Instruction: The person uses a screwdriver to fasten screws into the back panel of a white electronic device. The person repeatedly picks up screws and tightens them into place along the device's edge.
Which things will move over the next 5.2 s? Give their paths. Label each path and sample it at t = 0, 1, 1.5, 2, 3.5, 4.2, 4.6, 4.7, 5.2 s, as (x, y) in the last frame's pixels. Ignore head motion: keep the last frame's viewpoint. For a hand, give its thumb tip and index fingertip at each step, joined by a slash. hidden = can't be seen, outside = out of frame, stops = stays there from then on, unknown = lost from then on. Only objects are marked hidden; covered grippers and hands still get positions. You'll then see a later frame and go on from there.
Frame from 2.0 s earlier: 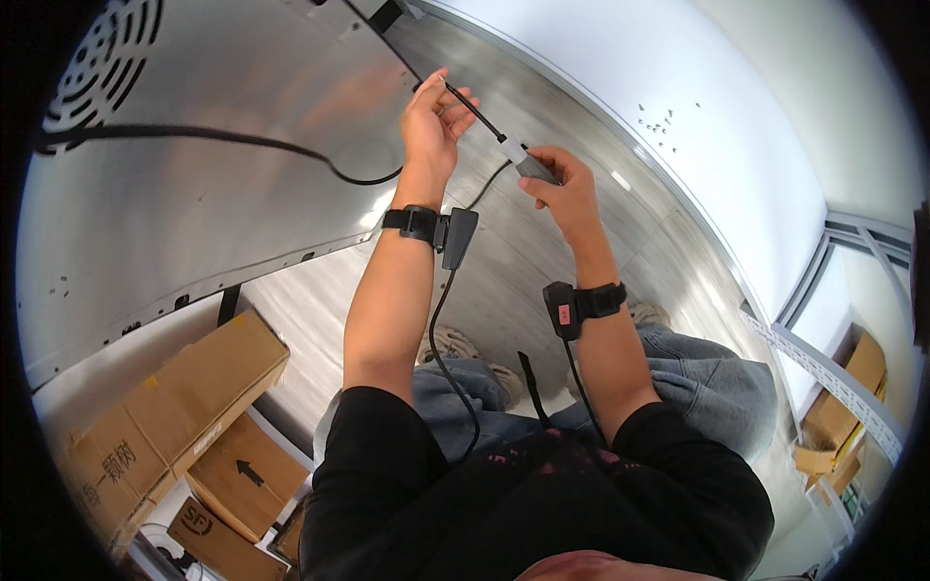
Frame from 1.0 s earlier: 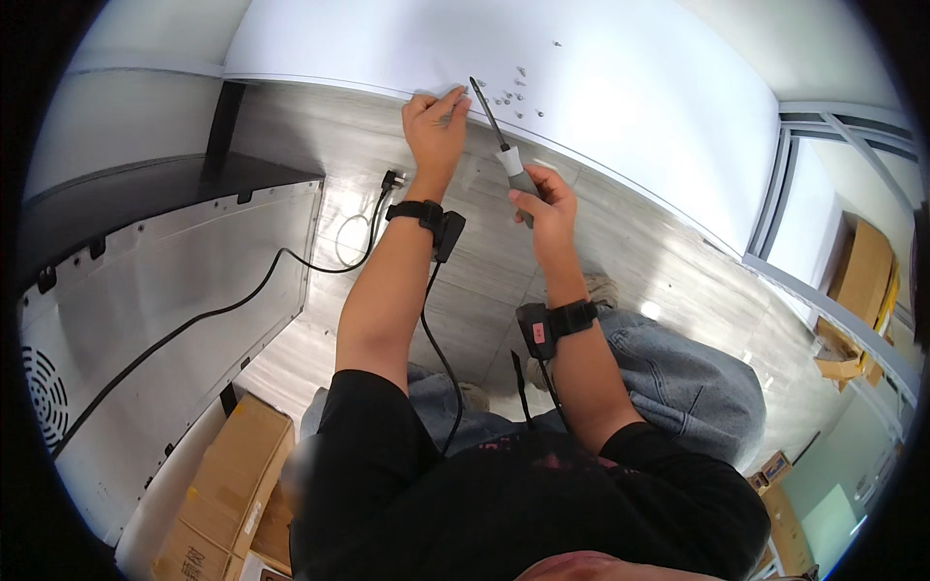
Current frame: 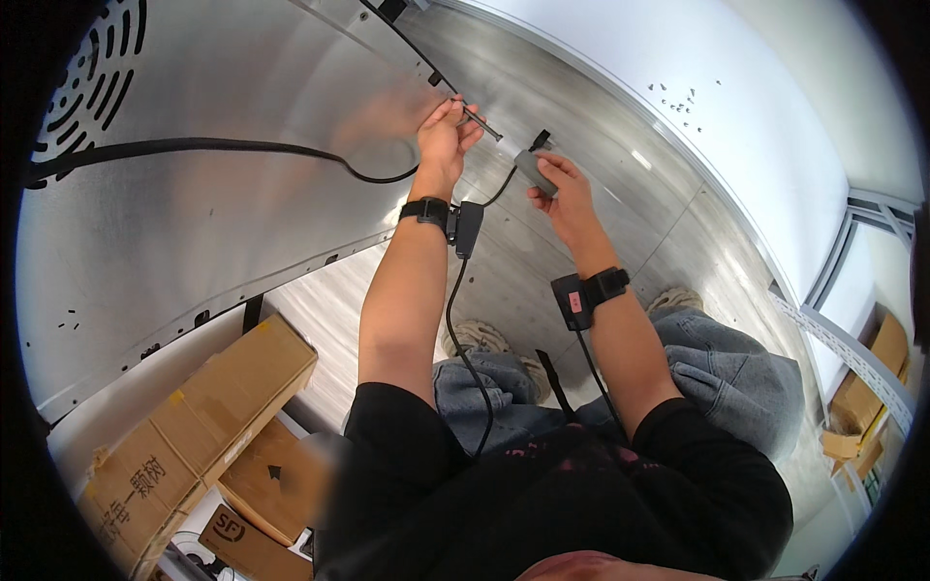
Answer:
right hand: (543, 159)/(537, 159) (551, 145)/(542, 152) (529, 162)/(529, 152) (534, 156)/(536, 144) (544, 147)/(539, 145) (533, 158)/(536, 144) (525, 161)/(532, 143) (526, 160)/(534, 138) (521, 169)/(529, 141)

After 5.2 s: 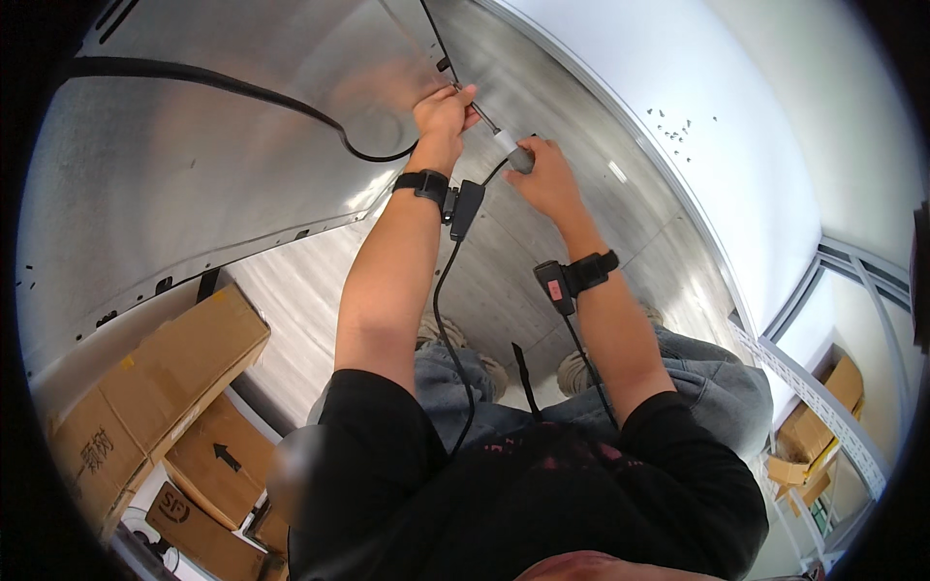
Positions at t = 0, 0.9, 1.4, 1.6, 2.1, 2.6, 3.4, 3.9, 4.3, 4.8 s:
gray-handled screwdriver: (504, 141) (507, 138) (509, 140) (527, 145) (623, 185) (636, 203) (511, 158) (498, 154) stops
small metal screw: (458, 86) (456, 84) (454, 85) (475, 83) (596, 86) (632, 99) hidden hidden hidden hidden
left hand: (471, 90)/(465, 90) (466, 89)/(465, 87) (450, 84)/(465, 85) (471, 84)/(483, 84) (599, 89)/(597, 89) (630, 106)/(631, 96) (473, 116)/(487, 113) (467, 114)/(470, 111) stops
right hand: (509, 168)/(520, 142) (512, 164)/(522, 148) (516, 166)/(527, 147) (531, 169)/(543, 153) (619, 206)/(623, 197) (633, 222)/(635, 213) (514, 175)/(521, 169) (508, 168)/(514, 166) (512, 166)/(514, 164) (513, 176)/(524, 160)

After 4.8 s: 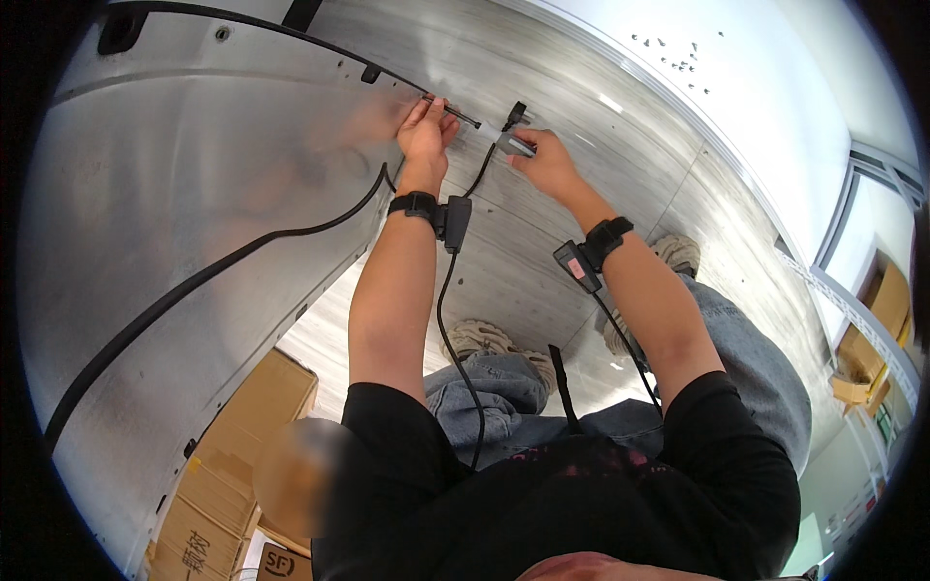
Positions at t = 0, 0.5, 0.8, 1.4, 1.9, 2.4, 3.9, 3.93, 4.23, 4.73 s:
gray-handled screwdriver: (488, 132) (485, 136) (485, 138) (489, 133) (488, 134) (487, 137) (574, 135) (583, 136) (621, 151) (625, 154)
small metal screw: (427, 96) (428, 95) (426, 96) (428, 96) (429, 96) (428, 95) (519, 66) (531, 63) (598, 31) (613, 24)
left hand: (440, 99)/(437, 98) (441, 97)/(437, 97) (438, 96)/(436, 97) (440, 96)/(434, 95) (441, 96)/(438, 96) (443, 96)/(437, 96) (512, 61)/(515, 63) (524, 57)/(527, 58) (598, 34)/(596, 33) (610, 28)/(610, 23)
right hand: (510, 156)/(517, 133) (502, 163)/(505, 143) (500, 155)/(505, 143) (504, 152)/(512, 137) (503, 160)/(511, 139) (507, 161)/(511, 145) (576, 175)/(586, 152) (585, 175)/(595, 152) (617, 190)/(626, 167) (620, 189)/(630, 170)

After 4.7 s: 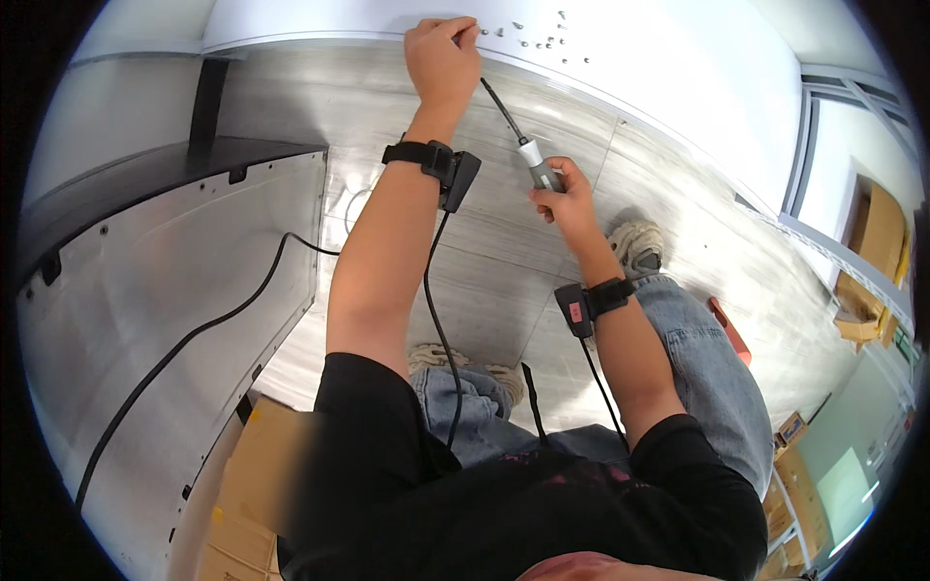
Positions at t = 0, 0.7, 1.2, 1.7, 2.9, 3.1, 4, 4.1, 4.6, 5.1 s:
gray-handled screwdriver: (530, 153) (434, 234) (379, 296) (376, 309) stops
left hand: (474, 29)/(473, 23) (376, 153)/(380, 154) (351, 303)/(362, 308) (329, 297)/(336, 288) (323, 295)/(328, 290) (327, 293)/(330, 290) stops
right hand: (532, 191)/(541, 168) (465, 250)/(454, 229) (395, 300)/(400, 291) (387, 318)/(392, 312) (386, 310)/(388, 308) (392, 322)/(391, 306) (384, 327)/(390, 316) (387, 331)/(391, 320) (393, 325)/(395, 309) (390, 322)/(393, 312)

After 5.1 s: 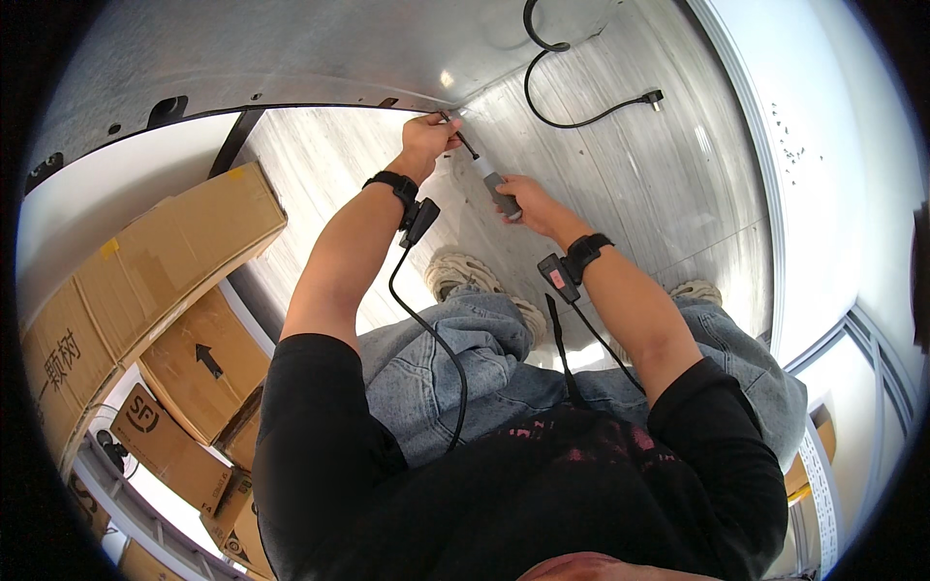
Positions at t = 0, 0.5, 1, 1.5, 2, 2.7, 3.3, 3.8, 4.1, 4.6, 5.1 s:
gray-handled screwdriver: (484, 166) (485, 165) (485, 165) (487, 164) (483, 168) (482, 169) (481, 171) (490, 165) (484, 167) (500, 177) (622, 164)
small metal screw: (443, 113) (445, 114) (443, 114) (444, 117) (444, 114) (445, 114) (444, 113) (445, 113) (445, 114) (457, 120) (623, 88)
left hand: (458, 122)/(455, 118) (459, 121)/(454, 119) (458, 122)/(452, 120) (460, 121)/(454, 120) (458, 123)/(455, 121) (458, 121)/(454, 120) (455, 122)/(453, 120) (454, 122)/(453, 118) (444, 112)/(451, 115) (452, 118)/(461, 118) (623, 78)/(621, 81)
right hand: (493, 193)/(493, 188) (492, 192)/(494, 188) (490, 196)/(496, 184) (498, 200)/(505, 179) (491, 209)/(500, 188) (491, 212)/(492, 191) (482, 208)/(490, 196) (494, 200)/(501, 183) (493, 202)/(499, 182) (505, 210)/(515, 185) (617, 194)/(626, 170)

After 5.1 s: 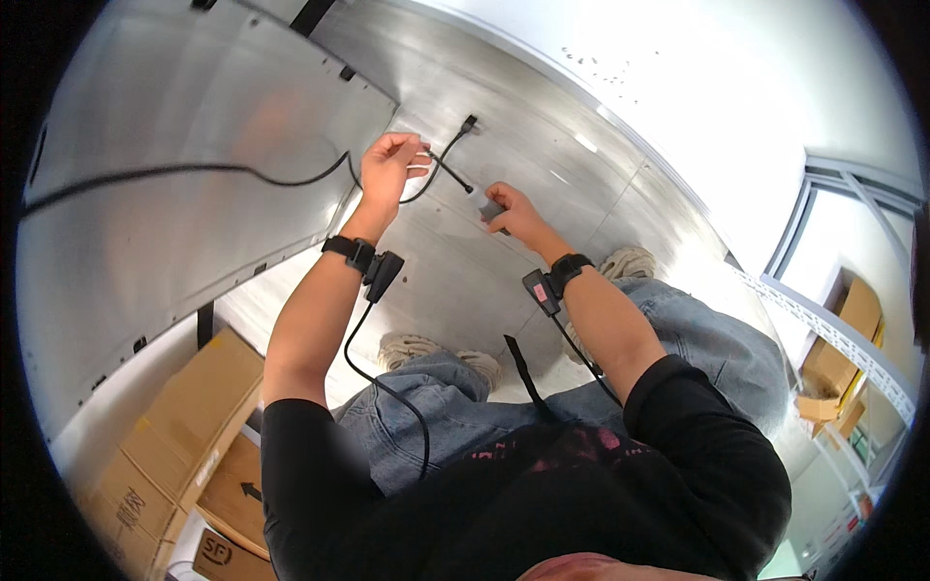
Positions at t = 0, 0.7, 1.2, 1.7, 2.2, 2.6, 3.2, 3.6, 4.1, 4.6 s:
gray-handled screwdriver: (478, 198) (511, 163) (503, 196) (419, 240) (403, 232) (399, 230) stops
small metal screw: (423, 144) (581, 74) hidden hidden hidden hidden hidden hidden hidden hidden
left hand: (416, 138)/(420, 138) (581, 81)/(577, 71) (507, 125)/(502, 141) (367, 220)/(374, 218) (363, 206)/(361, 203) stops
right hand: (488, 225)/(485, 201) (518, 203)/(520, 184) (509, 216)/(504, 199) (441, 258)/(436, 243) (421, 247)/(426, 243) (420, 242)/(423, 245) (424, 239)/(423, 246) (424, 236)/(422, 244) (423, 235)/(423, 245) (413, 250)/(424, 243)

